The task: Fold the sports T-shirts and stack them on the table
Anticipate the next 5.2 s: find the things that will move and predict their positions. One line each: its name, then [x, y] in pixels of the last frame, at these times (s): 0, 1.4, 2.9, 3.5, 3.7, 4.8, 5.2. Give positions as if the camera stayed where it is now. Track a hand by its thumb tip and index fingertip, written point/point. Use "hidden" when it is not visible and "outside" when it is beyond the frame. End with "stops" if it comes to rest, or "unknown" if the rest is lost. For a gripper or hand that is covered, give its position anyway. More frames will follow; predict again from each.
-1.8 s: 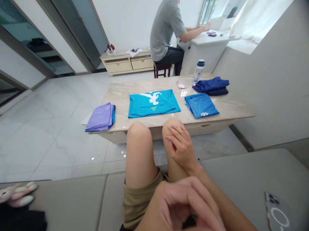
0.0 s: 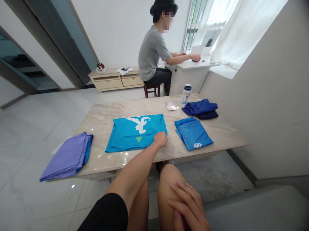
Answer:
turquoise T-shirt with white print: [137, 132] [134, 140] [132, 142] [128, 141] [129, 141] [131, 148] [131, 148]
left hand: [165, 138]/[164, 135] [142, 146]/[142, 141] [121, 147]/[119, 151] [113, 147]/[111, 147] [114, 147]/[112, 146] [116, 137]/[116, 137] [121, 140]/[119, 139]
right hand: [181, 206]/[168, 204] [148, 117]/[152, 119] [131, 122]/[131, 124] [143, 130]/[145, 130] [145, 129]/[146, 130] [142, 126]/[139, 123] [141, 127]/[140, 121]

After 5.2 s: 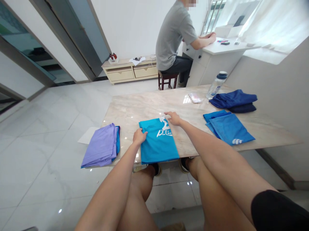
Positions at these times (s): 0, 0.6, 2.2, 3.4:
turquoise T-shirt with white print: [158, 140] [158, 140] [155, 138] [161, 128]
left hand: [146, 132]/[144, 131] [145, 134]/[143, 137] [150, 130]/[145, 134] [146, 116]/[144, 117]
right hand: [166, 119]/[164, 113] [166, 120]/[162, 118] [164, 133]/[168, 132] [178, 111]/[184, 116]

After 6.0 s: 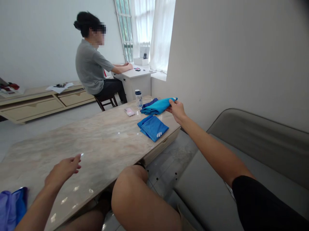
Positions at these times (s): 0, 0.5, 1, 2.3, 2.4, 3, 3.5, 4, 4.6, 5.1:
turquoise T-shirt with white print: [158, 107] [156, 125] [157, 124] [155, 127] stops
right hand: [169, 100]/[167, 101] [174, 132]/[173, 131] [149, 131]/[155, 122] [146, 128]/[144, 124] [143, 134]/[141, 130] [141, 169]/[137, 162] [145, 168]/[141, 158] [132, 188]/[126, 172] [126, 203]/[126, 178] [129, 208]/[128, 183]

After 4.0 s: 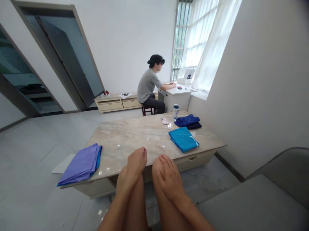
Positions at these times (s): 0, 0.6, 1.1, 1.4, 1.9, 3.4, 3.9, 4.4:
purple T-shirt with colorful print: [80, 165] [80, 165] [80, 165] [80, 165] [80, 165] [80, 165] [87, 166] [103, 133]
left hand: [144, 150]/[145, 154] [141, 169]/[142, 165] [142, 176]/[144, 167] [141, 175]/[142, 166] [141, 183]/[143, 168] [91, 171]/[90, 168] [81, 163]/[83, 164] [70, 100]/[71, 102]
right hand: [159, 169]/[158, 157] [153, 177]/[158, 160] [155, 181]/[158, 163] [156, 184]/[162, 164] [164, 188]/[172, 170] unknown

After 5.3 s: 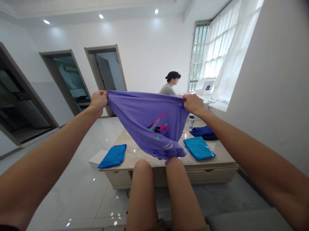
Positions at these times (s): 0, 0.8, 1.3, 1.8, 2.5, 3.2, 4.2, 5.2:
purple T-shirt with colorful print: [152, 124] [160, 136] [154, 126] [156, 137] [156, 141] [159, 150] [158, 144] [160, 148]
left hand: [107, 92]/[109, 93] [132, 116]/[133, 117] [154, 139]/[153, 142] [139, 149]/[142, 148] [136, 153]/[136, 154] [148, 155]/[147, 151] [147, 143]/[145, 140] [139, 157]/[140, 156]

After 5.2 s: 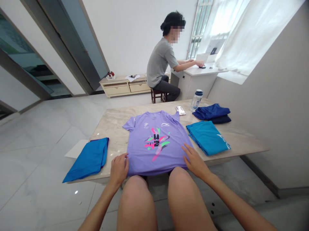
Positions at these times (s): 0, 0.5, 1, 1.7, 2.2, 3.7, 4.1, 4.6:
purple T-shirt with colorful print: [156, 141] [157, 142] [156, 150] [155, 155] [156, 159] [151, 146] [150, 148] [149, 149]
left hand: [127, 159]/[129, 155] [139, 147]/[137, 140] [133, 162]/[131, 157] [132, 159]/[129, 151] [131, 161]/[130, 153] [133, 140]/[130, 134] [130, 150]/[129, 143] [130, 150]/[129, 144]
right hand: [184, 156]/[180, 148] [176, 146]/[177, 138] [178, 155]/[180, 155] [181, 152]/[181, 144] [185, 154]/[182, 147] [165, 143]/[164, 135] [179, 141]/[178, 139] [183, 133]/[180, 132]

